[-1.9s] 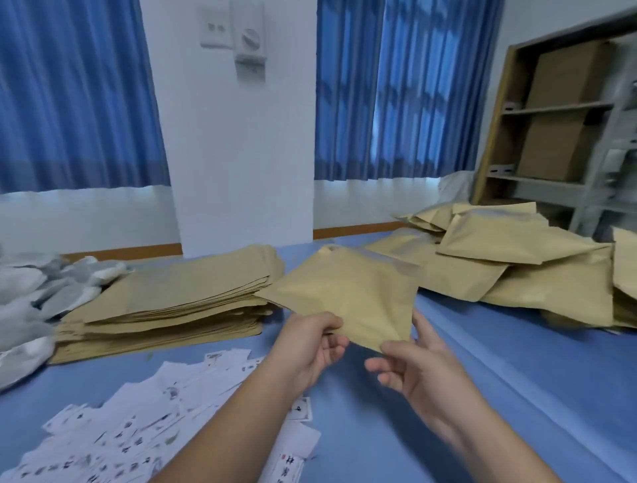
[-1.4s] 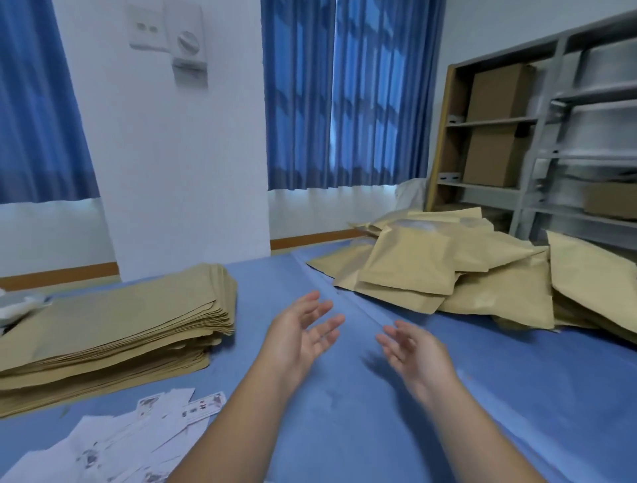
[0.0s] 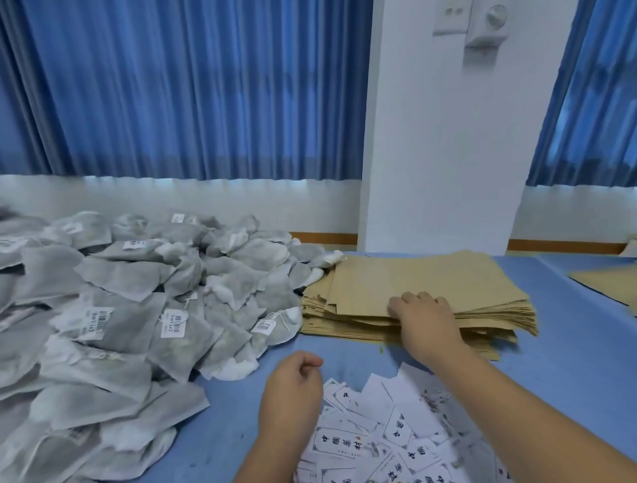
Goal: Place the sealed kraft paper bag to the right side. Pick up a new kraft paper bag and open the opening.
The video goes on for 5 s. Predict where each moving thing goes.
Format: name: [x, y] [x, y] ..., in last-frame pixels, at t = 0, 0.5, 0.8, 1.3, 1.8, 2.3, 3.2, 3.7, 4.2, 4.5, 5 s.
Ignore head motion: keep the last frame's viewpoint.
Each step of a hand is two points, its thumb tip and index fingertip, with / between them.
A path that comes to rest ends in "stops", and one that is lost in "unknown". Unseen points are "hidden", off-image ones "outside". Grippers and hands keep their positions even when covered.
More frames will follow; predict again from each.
kraft paper bag with window: [423, 281] [416, 341] [381, 326] [390, 311] [389, 307] [382, 307] [388, 308] [391, 310] [386, 319] [384, 319] [366, 317]
left hand: [308, 368]/[323, 363] [380, 353]/[377, 338] [383, 353]/[380, 326] [329, 347]/[338, 316] [343, 354]/[343, 337] [353, 340]/[356, 325] [357, 340]/[361, 333] [366, 344]/[359, 355] [360, 356]/[352, 361] [354, 360]/[353, 361] [348, 359]/[354, 342]
right hand: [414, 324]/[392, 310] [356, 289]/[362, 294] [352, 255]/[353, 261] [383, 408]/[368, 362] [362, 365]/[353, 350] [359, 357]/[366, 355] [365, 347]/[361, 345] [368, 342]/[377, 357] [379, 349]/[390, 366] [366, 348]/[371, 364] [354, 360]/[361, 359]

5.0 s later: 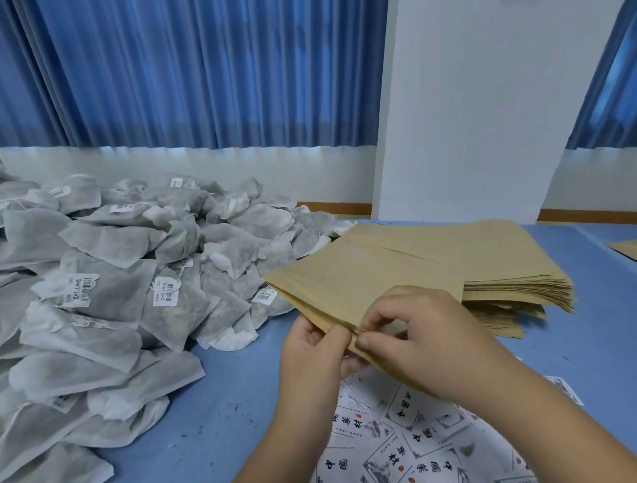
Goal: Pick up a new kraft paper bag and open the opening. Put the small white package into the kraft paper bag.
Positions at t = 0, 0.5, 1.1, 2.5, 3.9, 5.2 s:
kraft paper bag with window: [370, 289] [375, 289] [380, 287] [391, 278] [396, 266] [391, 272]
small white sachet: [111, 243] [111, 243] [111, 243] [111, 243] [111, 243] [153, 240]
left hand: [348, 334]/[355, 316] [353, 330]/[354, 324] [351, 334]/[352, 318] [344, 336]/[345, 312] [112, 253]/[134, 183] [158, 272]/[156, 222]
right hand: [352, 337]/[361, 335] [357, 316]/[357, 326] [375, 306]/[377, 314] [391, 309]/[371, 299] [358, 291]/[332, 280] [358, 297]/[330, 288]

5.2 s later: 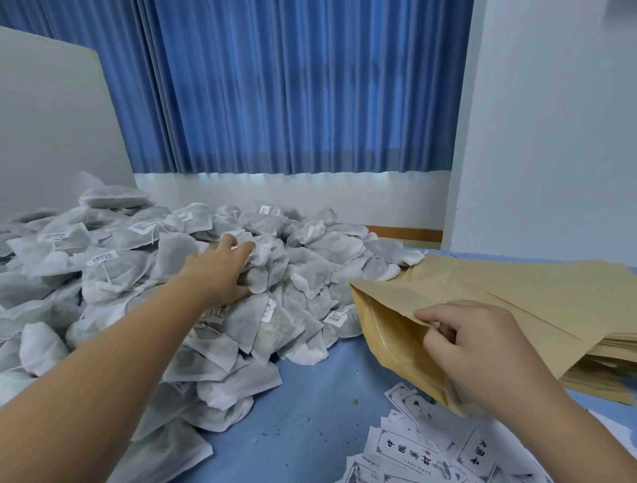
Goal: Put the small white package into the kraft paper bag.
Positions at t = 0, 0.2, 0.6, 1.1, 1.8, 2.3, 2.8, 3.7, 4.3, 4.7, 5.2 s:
kraft paper bag with window: [468, 311] [471, 308] [474, 309] [483, 310] [479, 311] [476, 309] [483, 308] [478, 308] [474, 305] [480, 312] [491, 313]
small white sachet: [251, 261] [255, 255] [346, 297] [416, 338] [410, 337] [422, 330] [430, 337] [430, 337] [430, 337] [430, 337] hidden
white sachet with barcode tag: [237, 319] [237, 319] [237, 319] [237, 319] [237, 319] [237, 319] [237, 319] [273, 269] [294, 280] [386, 309] [444, 333]
left hand: [250, 287]/[251, 245] [250, 275]/[246, 231] [344, 319]/[347, 273] [409, 338]/[400, 312] [424, 351]/[404, 297] [420, 327]/[410, 325] [378, 319]/[400, 303] [266, 259]/[281, 256] [283, 281]/[290, 274] [371, 317]/[351, 312] [426, 347]/[411, 353]
right hand: [432, 332]/[404, 320] [433, 328]/[405, 315] [438, 326]/[409, 310] [433, 318]/[412, 309] [434, 311]/[414, 303] [438, 310]/[418, 302] [446, 308]/[428, 299] [440, 317]/[421, 313] [431, 319]/[416, 316] [441, 312]/[425, 305] [454, 309]/[433, 298]

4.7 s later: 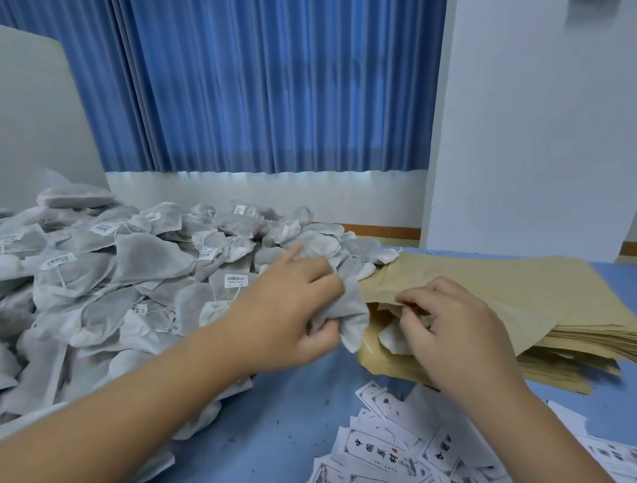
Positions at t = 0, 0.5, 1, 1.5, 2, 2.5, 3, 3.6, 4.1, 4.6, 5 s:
kraft paper bag with window: [443, 309] [453, 310] [458, 307] [447, 306] [436, 306] [434, 310] [438, 310] [430, 313] [440, 313] [438, 311] [447, 310]
white sachet with barcode tag: [340, 309] [401, 331] [411, 334] [405, 332] [372, 315] [376, 328] [376, 328] hidden hidden hidden hidden
white sachet with barcode tag: [214, 314] [214, 314] [214, 314] [214, 314] [214, 314] [229, 329] [304, 329] [374, 348] [387, 340] [408, 332] [426, 325]
left hand: [335, 317]/[316, 312] [391, 345]/[375, 352] [418, 346]/[414, 344] [402, 362]/[380, 341] [398, 345]/[408, 331] [262, 354]/[256, 315] [306, 344]/[304, 309] [391, 370]/[391, 339] [400, 358]/[394, 328] [408, 324]/[412, 323] [381, 352]/[398, 353]
right hand: [406, 310]/[391, 304] [419, 306]/[400, 296] [432, 301]/[411, 289] [424, 301]/[403, 287] [416, 304]/[397, 290] [411, 311]/[392, 300] [416, 306]/[397, 296] [398, 312]/[379, 303] [411, 305]/[391, 296] [413, 301]/[385, 286] [428, 290]/[410, 278]

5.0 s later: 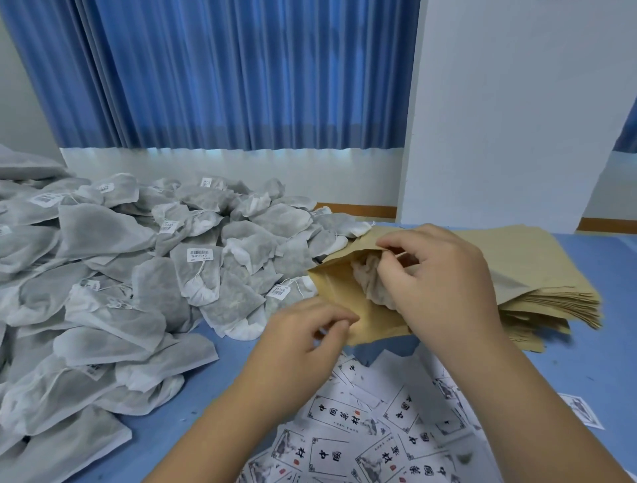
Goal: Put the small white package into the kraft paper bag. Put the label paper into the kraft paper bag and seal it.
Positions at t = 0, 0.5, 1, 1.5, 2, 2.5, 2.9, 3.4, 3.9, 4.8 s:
kraft paper bag with window: [408, 274] [413, 275] [414, 272] [408, 276] [395, 281] [387, 283] [358, 300] [343, 378] [345, 375] [351, 378]
white label paper: hidden hidden [358, 367] [350, 334] [351, 324] [354, 327] [323, 350] hidden hidden hidden
left hand: [343, 319]/[360, 319] [381, 391]/[383, 368] [346, 358]/[341, 366] [322, 314]/[327, 314] [310, 336]/[326, 330] [335, 325]/[330, 318] [300, 325]/[281, 265] [272, 445]/[308, 397] outside/[336, 434] [286, 447]/[295, 434]
right hand: [390, 255]/[372, 243] [394, 260]/[378, 253] [401, 255]/[383, 249] [388, 262]/[369, 257] [372, 268]/[353, 262] [361, 275]/[344, 269] [344, 289]/[323, 284] outside/[337, 449] outside/[342, 460] outside/[412, 461]

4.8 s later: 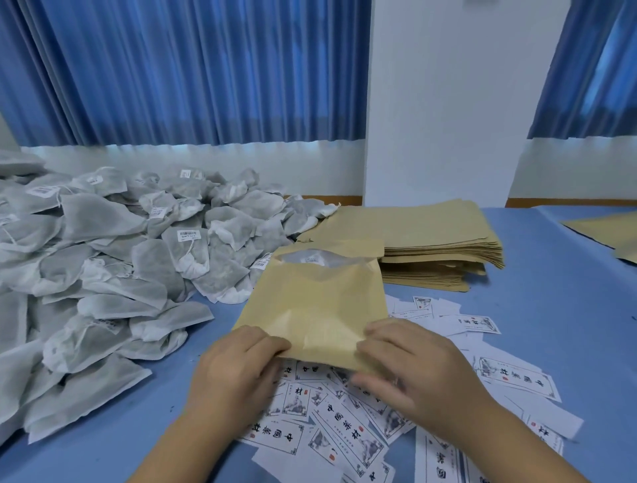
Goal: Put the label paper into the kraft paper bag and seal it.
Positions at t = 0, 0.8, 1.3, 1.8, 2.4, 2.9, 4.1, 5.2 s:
kraft paper bag with window: [320, 304] [317, 308] [317, 308] [318, 310] [318, 312] [315, 315] [331, 316] [323, 319]
left hand: [276, 353]/[282, 350] [288, 357]/[292, 358] [283, 368]/[291, 353] [283, 358]/[287, 365] [298, 366]/[297, 370] [311, 369]/[309, 377] [279, 380]/[281, 381] [278, 389]/[283, 395]
right hand: [354, 368]/[363, 351] [372, 366]/[365, 362] [377, 352]/[371, 348] [375, 360]/[366, 363] [367, 368]/[351, 367] [359, 369]/[349, 378] [362, 394]/[358, 394] [346, 400]/[335, 402]

